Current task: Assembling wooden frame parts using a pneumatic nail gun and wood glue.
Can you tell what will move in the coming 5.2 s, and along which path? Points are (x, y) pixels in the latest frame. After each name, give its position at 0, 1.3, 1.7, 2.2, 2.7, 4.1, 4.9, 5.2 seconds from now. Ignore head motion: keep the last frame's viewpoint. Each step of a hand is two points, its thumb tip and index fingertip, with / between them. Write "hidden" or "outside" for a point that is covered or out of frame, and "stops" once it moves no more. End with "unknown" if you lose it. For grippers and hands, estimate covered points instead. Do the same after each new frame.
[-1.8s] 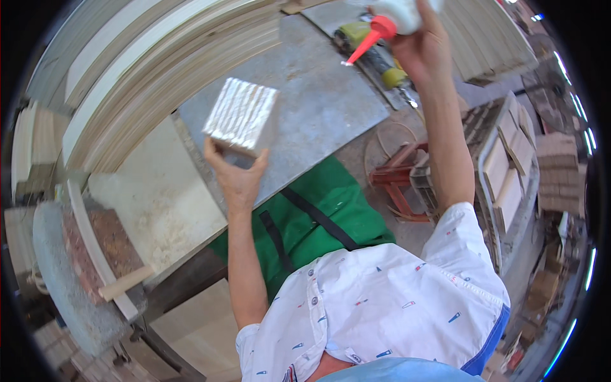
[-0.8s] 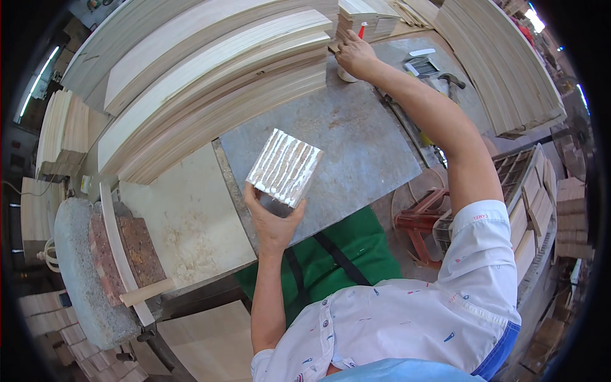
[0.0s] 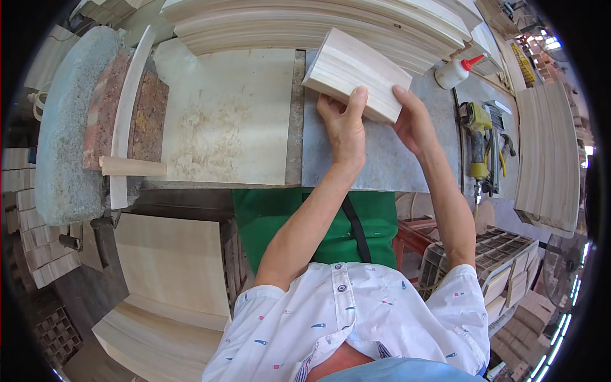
stack of short wooden boards: (357, 74) (329, 80) (351, 56) stops
short wooden board: hidden hidden (408, 82) (449, 150) (446, 161) (429, 148) (428, 138) (440, 145)
long wooden plank: outside outside outside (367, 6) (317, 78) (358, 95) (416, 118) (422, 113)
left hand: (361, 90)/(334, 82) (344, 42)/(352, 8) (358, 1)/outside (379, 32)/outside (332, 120)/(359, 77) (284, 144)/(319, 80) (439, 158)/(463, 137) (441, 155)/(457, 144)
right hand: (400, 84)/(382, 80) (335, 86)/(323, 44) (407, 131)/(417, 64) (437, 173)/(449, 129) (441, 178)/(457, 141) (420, 163)/(440, 109) stops

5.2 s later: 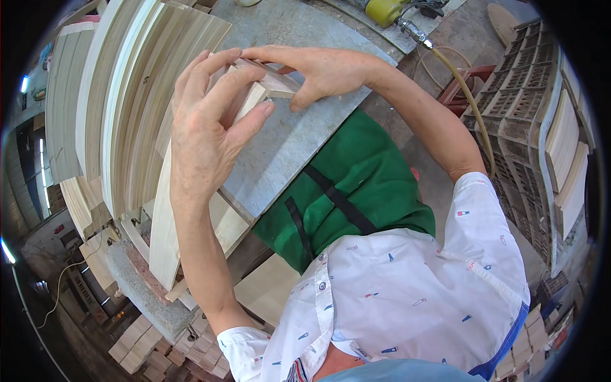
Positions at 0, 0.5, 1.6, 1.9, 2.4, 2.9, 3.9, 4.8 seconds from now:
short wooden board: (275, 82) (278, 83) (296, 90) (290, 94) (298, 95) (296, 98) (269, 73) (267, 79)
long wooden plank: (166, 181) (168, 182) (173, 189) (170, 199) (174, 196) (176, 197) (200, 148) (203, 151)
yellow-green pneumatic nail gun: (372, 8) (372, 8) outside outside (372, 27) (315, 68) (408, 89) (402, 86)
left hand: (266, 108)/(260, 76) (264, 104)/(259, 77) (274, 88)/(266, 67) (272, 86)/(266, 64) (276, 82)/(266, 57) (272, 85)/(265, 61) (214, 80)/(221, 48) (214, 77)/(219, 63)
right hand: (296, 108)/(241, 55) (296, 110)/(243, 56) outside outside (283, 77)/(343, 12) (242, 214)/(250, 122) (416, 109)/(405, 85) (414, 115)/(401, 80)

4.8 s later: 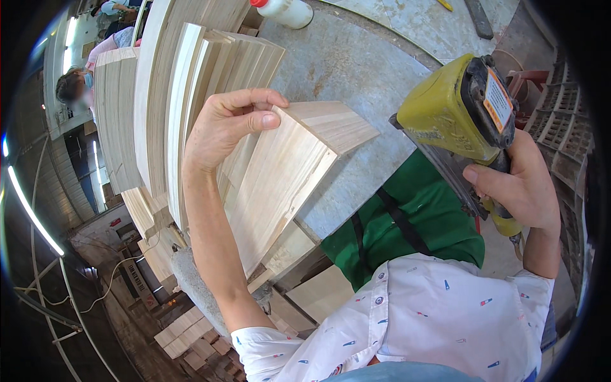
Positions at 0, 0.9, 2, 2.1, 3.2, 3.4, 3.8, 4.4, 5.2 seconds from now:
short wooden board: (334, 124) (361, 132) (368, 128) (368, 128) (327, 186) (327, 186) (288, 244) (261, 282) (248, 266)
long wooden plank: (275, 189) (271, 198) (281, 190) (281, 189) (239, 246) (239, 246) (239, 250) (200, 270) (229, 202)
yellow-green pneumatic nail gun: (463, 129) (352, 106) (218, 221) (238, 211) outside (352, 1) (353, 18) (370, 58) (370, 58)
left hand: (280, 122)/(282, 104) (285, 95)/(293, 91) (288, 93)/(294, 93) (289, 92)/(294, 95) (289, 213)/(271, 194) (290, 258)/(287, 237) (249, 258)/(243, 246) (148, 267)/(146, 252) (195, 209)/(209, 193)
right hand: (472, 172)/(463, 128) (412, 94)/(415, 63) (231, 150)/(264, 91) (245, 159)/(285, 84) outside (376, 4)/outside (378, 37)/(369, 8) (276, 131)/(239, 111) (334, 114)/(299, 89)

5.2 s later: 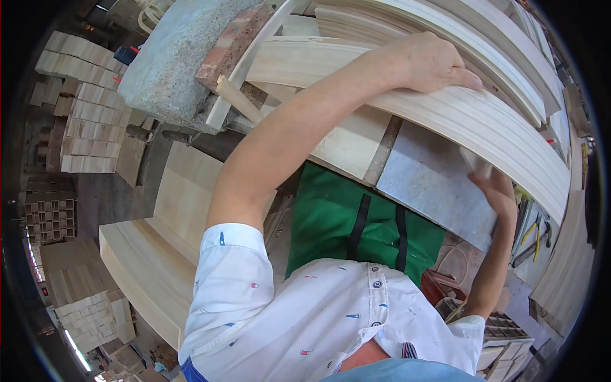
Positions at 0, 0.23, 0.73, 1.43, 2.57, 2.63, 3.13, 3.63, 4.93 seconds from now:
short wooden board: (270, 91) (256, 98) (298, 111) (397, 154) (384, 147) (411, 162) hidden hidden hidden
long wooden plank: (449, 103) (420, 103) (454, 138) (449, 141) (442, 135) (455, 144) (507, 188) (504, 187) (426, 128)
yellow-green pneumatic nail gun: (521, 215) (521, 215) (521, 215) (521, 215) (521, 215) (521, 215) (521, 215) (521, 215) (545, 281)
short wooden board: (477, 162) (489, 207) (489, 221) (474, 204) (478, 203) (477, 203) (490, 207) (489, 207) (489, 221)
left hand: (485, 92)/(455, 81) (454, 88)/(426, 84) (412, 73)/(395, 77) (395, 74)/(371, 79) (392, 74)/(376, 75) (411, 87)/(406, 75) (495, 215)/(509, 214) (495, 212)/(506, 212) (502, 216)/(523, 204)
right hand: (473, 179)/(483, 151) (480, 228)/(500, 186) (473, 243)/(499, 207) (469, 216)/(491, 174) (472, 215)/(494, 176) (472, 216)/(494, 175) (470, 213)/(492, 173) (471, 211)/(495, 174) (550, 275)/(551, 270)

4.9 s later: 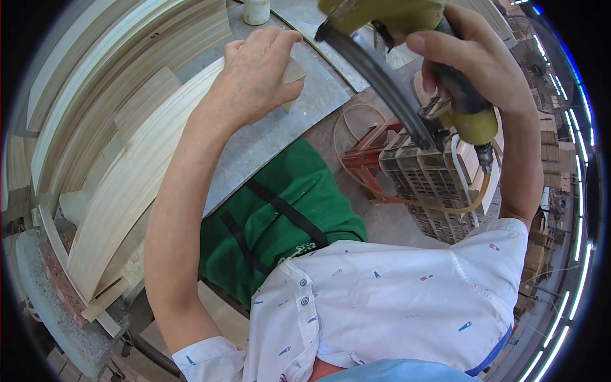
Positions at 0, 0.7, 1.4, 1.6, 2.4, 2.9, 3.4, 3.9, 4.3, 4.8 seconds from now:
long wooden plank: (148, 158) (143, 158) (200, 128) (197, 122) (184, 131) (196, 123) (186, 140) (195, 133) stops
yellow-green pneumatic nail gun: (411, 53) (396, 67) (391, 82) (364, 96) (343, 111) (348, 107) (388, 39) (355, 6) (349, 9) (354, 7)
short wooden board: (289, 100) (292, 103) (302, 89) (289, 76) (281, 77) (285, 74) (289, 86) (293, 98) stops
left hand: (293, 78)/(295, 40) (294, 79)/(291, 46) (266, 48)/(267, 28) (251, 48)/(253, 43) (240, 60)/(248, 47) (248, 57)/(252, 46) (265, 45)/(255, 46) (265, 45)/(252, 48) stops
right hand: (407, 38)/(405, 32) (388, 60)/(393, 61) (395, 91)/(388, 86) (373, 103)/(369, 97) (360, 120)/(352, 101) (356, 113)/(354, 98) (390, 56)/(390, 55) outside/(342, 0) (335, 1)/(339, 1) (331, 1)/outside

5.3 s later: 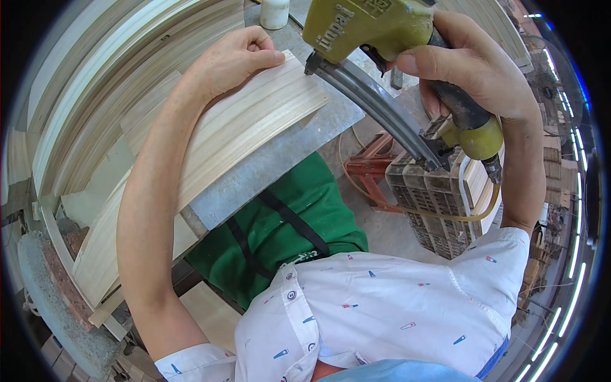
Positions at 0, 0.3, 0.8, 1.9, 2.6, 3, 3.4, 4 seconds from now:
short wooden board: hidden hidden hidden hidden (98, 270) (108, 279) (107, 273) (101, 278)
long wooden plank: (202, 150) (203, 149) (190, 156) (175, 156) (205, 179) stops
yellow-green pneumatic nail gun: (403, 62) (405, 66) (416, 42) (306, 41) stops
short wooden board: (306, 118) (309, 118) (304, 116) hidden (329, 79) (332, 75) (325, 83) (314, 79)
left hand: (283, 56)/(269, 58) (285, 55)/(270, 58) (255, 61)/(242, 51) (145, 241)/(142, 228) (196, 218)/(192, 198) (228, 225)/(214, 204) (216, 206)/(186, 176) (209, 210)/(182, 179)
right hand: (399, 61)/(393, 45) (401, 64)/(401, 60) (398, 23)/(399, 22) (337, 60)/(336, 61) (324, 105)/(312, 70) (323, 111)/(320, 99) (340, 101)/(336, 93) (357, 97)/(350, 75)

